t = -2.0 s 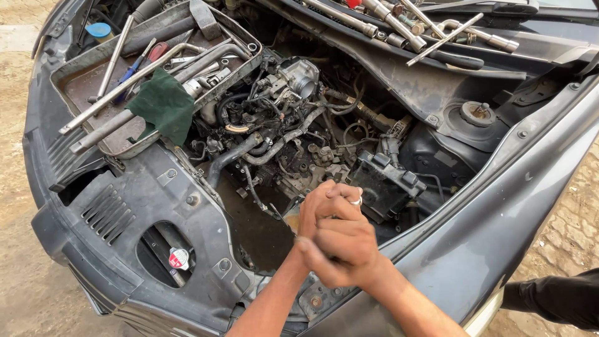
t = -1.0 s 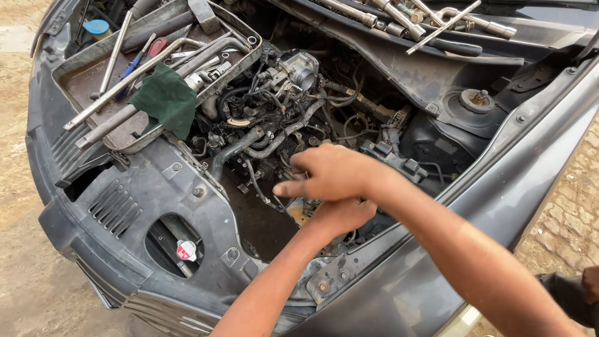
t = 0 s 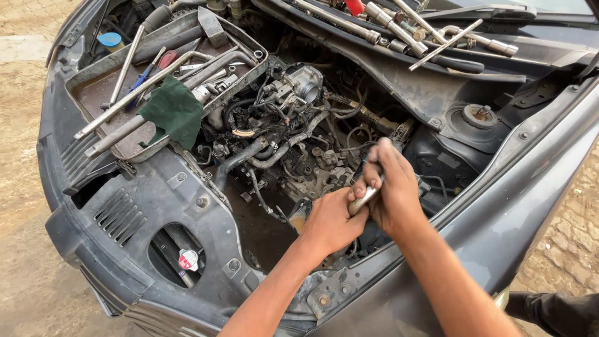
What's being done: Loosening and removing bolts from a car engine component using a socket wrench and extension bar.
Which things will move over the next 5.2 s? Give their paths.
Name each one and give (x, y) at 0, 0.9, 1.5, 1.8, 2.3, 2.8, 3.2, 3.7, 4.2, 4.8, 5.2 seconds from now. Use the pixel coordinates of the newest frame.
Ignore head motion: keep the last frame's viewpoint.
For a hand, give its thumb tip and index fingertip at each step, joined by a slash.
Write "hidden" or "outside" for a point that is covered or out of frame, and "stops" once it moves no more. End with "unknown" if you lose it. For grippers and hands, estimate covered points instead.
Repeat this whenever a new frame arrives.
long L-shaped socket wrench: (361, 199) (355, 216) (352, 227) (366, 224) (361, 219) (345, 192) (309, 222) (350, 204) (304, 217) (338, 202) (335, 188)
left hand: (364, 207)/(353, 216) (372, 205)/(364, 215) (370, 215)/(368, 216) (365, 212)/(355, 222) (359, 206)/(353, 219) (348, 210)/(340, 232) (355, 216)/(337, 236) (356, 216)/(331, 236) (352, 222)/(334, 229) (365, 228)/(333, 239) (347, 219)/(332, 227)
right hand: (381, 143)/(369, 160) (293, 200)/(314, 194) (327, 221)/(344, 241) (342, 226)/(357, 243) (341, 227)/(361, 242) (328, 156)/(329, 172) (292, 214)/(315, 219) (393, 173)/(354, 186) (294, 201)/(310, 214) (314, 176)/(326, 189) (358, 177)/(344, 185)

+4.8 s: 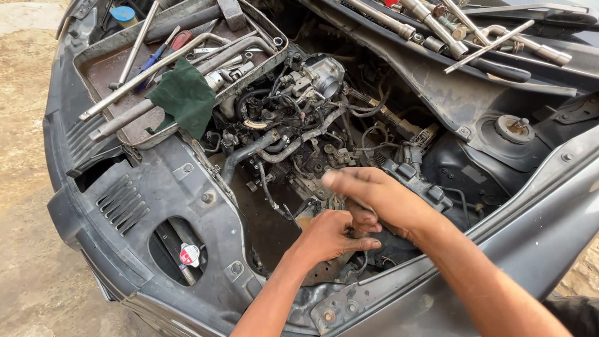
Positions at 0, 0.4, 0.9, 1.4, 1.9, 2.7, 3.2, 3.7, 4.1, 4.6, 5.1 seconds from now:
long L-shaped socket wrench: (358, 211) (355, 195) (350, 217) (369, 195) (363, 200) (394, 196) (404, 165) (436, 144) (446, 136) (450, 132) (522, 90)
left hand: (384, 242)/(347, 249) (363, 228)/(345, 233) (326, 244)/(322, 237) (329, 252)/(329, 247) (329, 255)/(332, 248) (330, 261)/(336, 246) (329, 244)/(335, 237) (327, 208)/(321, 221) (329, 174)/(336, 178) (463, 27)/(483, 5) (481, 24)/(493, 26)
right hand: (334, 181)/(346, 196) (387, 190)/(368, 195) (329, 193)/(357, 197) (408, 150)/(370, 183) (331, 204)/(341, 187) (464, 162)/(428, 174) (503, 104)/(458, 135) (579, 67)/(518, 110) (562, 71)/(508, 115) (541, 77)/(499, 115) outside

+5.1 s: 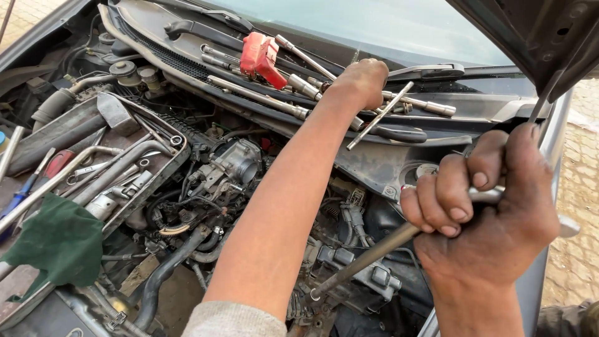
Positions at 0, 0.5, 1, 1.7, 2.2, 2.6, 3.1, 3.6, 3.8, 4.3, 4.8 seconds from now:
long L-shaped socket wrench: (402, 234) (347, 249) (309, 262) (309, 294) (350, 300) (386, 305) (413, 298) (406, 304) stops
left hand: (366, 94)/(378, 93) (301, 222)/(329, 214) (281, 310)/(287, 305) outside/(296, 334) (320, 328)/(327, 317) (323, 313)/(329, 301) (300, 301)/(301, 292) (274, 291)/(267, 288) (281, 295)/(274, 293) (290, 300)/(283, 298) (298, 317)/(294, 310)
right hand: (525, 130)/(480, 188) (410, 156)/(385, 212) (290, 198)/(286, 241) (231, 297)/(262, 323) (296, 310)/(331, 318) (365, 292)/(396, 301) (423, 257)/(448, 256) (334, 234)/(361, 217) (302, 183)/(322, 177) (343, 98)/(350, 104) (344, 85)/(344, 81)

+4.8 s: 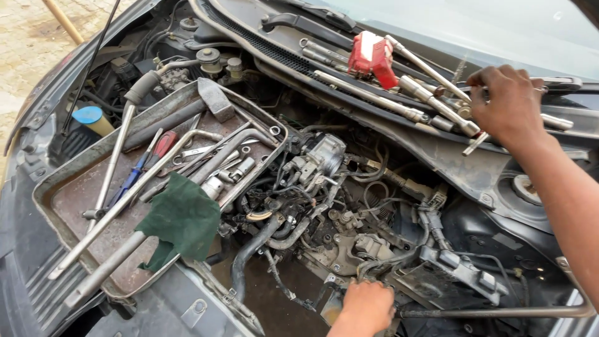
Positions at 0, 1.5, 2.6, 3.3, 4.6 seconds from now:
small metal wrench: hidden (253, 168) (319, 212) (313, 257) (317, 314)
left hand: (394, 310)/(385, 303) (195, 187)/(190, 172) (316, 222)/(319, 211) (304, 255)/(309, 268) (345, 297)/(317, 312)
right hand: (473, 91)/(469, 86) (262, 147)/(271, 147) (325, 203)/(331, 222) (316, 260)/(323, 266) (386, 238)/(390, 233)

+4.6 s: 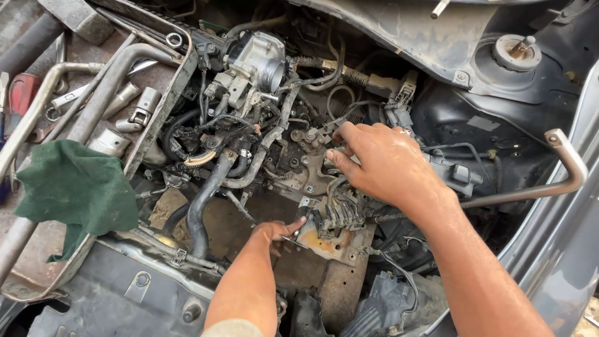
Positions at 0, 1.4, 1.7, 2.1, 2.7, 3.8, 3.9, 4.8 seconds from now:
left hand: (315, 219)/(293, 237) (322, 256)/(319, 254) (321, 259)/(320, 257) (325, 256)/(322, 254) (322, 248)/(322, 250) (330, 246)/(328, 242) (327, 247)/(326, 244) (307, 250)/(312, 251)
right hand: (333, 157)/(340, 147) (289, 199)/(296, 196) (285, 200)/(290, 197) (289, 199)/(294, 193) (297, 199)/(301, 189) (299, 195)/(306, 192) (297, 195)/(304, 194) (298, 192)/(311, 191)

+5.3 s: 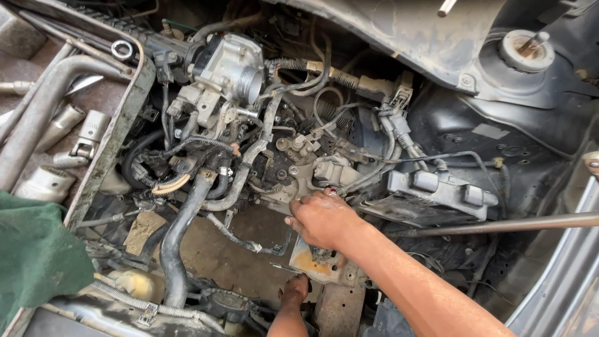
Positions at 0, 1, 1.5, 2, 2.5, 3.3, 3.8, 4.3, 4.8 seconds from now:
left hand: (298, 275)/(303, 283) (312, 282)/(305, 273) (320, 278)/(310, 264) (314, 292)/(299, 286) (310, 286)/(302, 288) (309, 291)/(301, 295) (310, 289)/(302, 296) (312, 281)/(306, 286) (312, 282)/(307, 284)

